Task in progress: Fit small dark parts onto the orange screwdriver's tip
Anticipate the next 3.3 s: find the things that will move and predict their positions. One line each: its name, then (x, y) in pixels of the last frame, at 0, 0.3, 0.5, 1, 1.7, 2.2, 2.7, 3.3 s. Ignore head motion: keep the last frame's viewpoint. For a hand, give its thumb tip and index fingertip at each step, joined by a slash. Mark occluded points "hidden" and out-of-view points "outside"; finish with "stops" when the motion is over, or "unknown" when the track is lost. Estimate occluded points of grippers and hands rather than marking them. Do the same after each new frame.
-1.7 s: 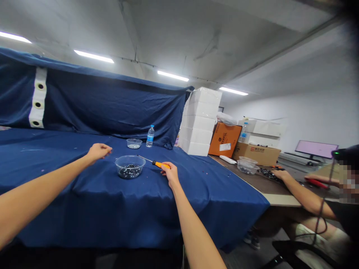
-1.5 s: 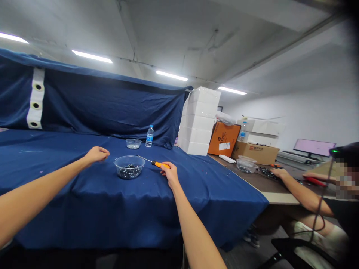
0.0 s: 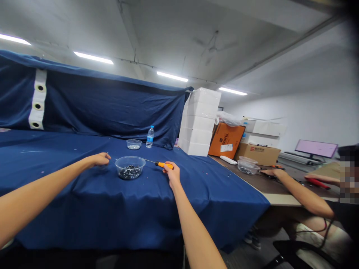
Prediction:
thin rubber band: (107, 160) (107, 163) (107, 164) (108, 168) hidden hidden hidden hidden

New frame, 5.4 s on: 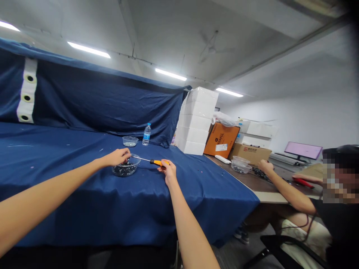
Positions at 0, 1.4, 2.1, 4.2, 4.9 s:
left hand: (133, 156)/(130, 158) (135, 163)/(134, 162) (134, 158)/(133, 159) (126, 161)/(127, 158) (129, 159)/(130, 157)

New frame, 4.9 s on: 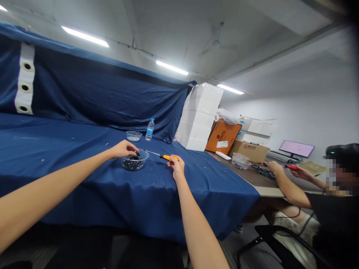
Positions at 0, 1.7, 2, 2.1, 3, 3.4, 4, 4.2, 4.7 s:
left hand: (137, 154)/(138, 152) (138, 147)/(133, 152) (138, 145)/(135, 150) (138, 146)/(136, 149) (140, 151)/(135, 154) (139, 156)/(138, 155) (140, 158)/(138, 157) (140, 157)/(139, 155) (140, 154)/(138, 153)

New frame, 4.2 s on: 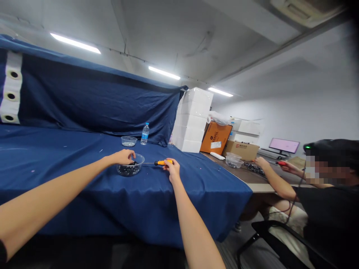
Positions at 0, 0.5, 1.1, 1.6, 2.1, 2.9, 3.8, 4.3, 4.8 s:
left hand: (135, 162)/(135, 160) (135, 159)/(134, 158) (135, 168)/(132, 168) (135, 164)/(132, 165) (133, 157)/(133, 156) (134, 156)/(134, 155) (134, 155)/(134, 154) stops

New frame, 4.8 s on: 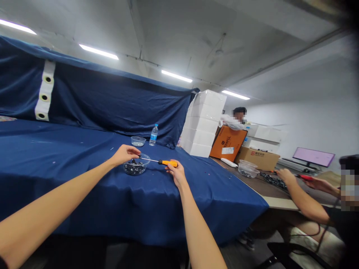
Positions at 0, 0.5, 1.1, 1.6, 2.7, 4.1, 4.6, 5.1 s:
orange and black screwdriver: (162, 162) (165, 160) (167, 158) (156, 211) (135, 248) (160, 185) (166, 189) (175, 196)
small dark part with metal clip: hidden (136, 152) (125, 176) (90, 257) (68, 261) (120, 180) (113, 174) (115, 184)
left hand: (140, 153)/(140, 153) (139, 150)/(138, 149) (127, 174)/(126, 170) (92, 243)/(96, 242) (70, 262)/(68, 251) (122, 185)/(119, 178) (115, 178)/(112, 169) (118, 186)/(117, 176)
right hand: (170, 160)/(169, 160) (173, 160)/(171, 160) (177, 159)/(174, 160) (170, 216)/(170, 216) (154, 236)/(158, 237) (174, 185)/(178, 184) (180, 198)/(185, 187) (189, 204)/(190, 193)

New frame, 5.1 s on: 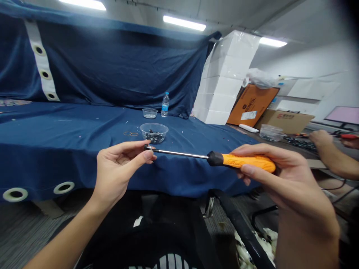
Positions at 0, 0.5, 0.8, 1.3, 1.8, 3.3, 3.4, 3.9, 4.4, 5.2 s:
orange and black screwdriver: (214, 158) (218, 159) (218, 160) (214, 162) (213, 158) (198, 154) (200, 154) (202, 154) (201, 155) (197, 156)
small dark part with metal clip: (149, 149) (149, 150) (150, 151) (151, 153) (151, 153) (142, 146) (144, 146) (143, 147) (143, 149) (139, 146)
left hand: (152, 150)/(149, 141) (153, 154)/(150, 143) (155, 155)/(151, 145) (157, 157)/(151, 149) (156, 159)/(150, 152) (149, 148)/(143, 144) (149, 148)/(144, 144) (148, 150)/(143, 144) (147, 151)/(142, 148) (145, 148)/(140, 144)
right hand: (234, 165)/(234, 154) (239, 165)/(239, 154) (239, 167)/(239, 155) (231, 174)/(239, 159) (229, 170)/(235, 154) (213, 162)/(217, 148) (217, 156)/(213, 150) (228, 150)/(218, 145) (229, 150)/(223, 153) (219, 166)/(219, 159)

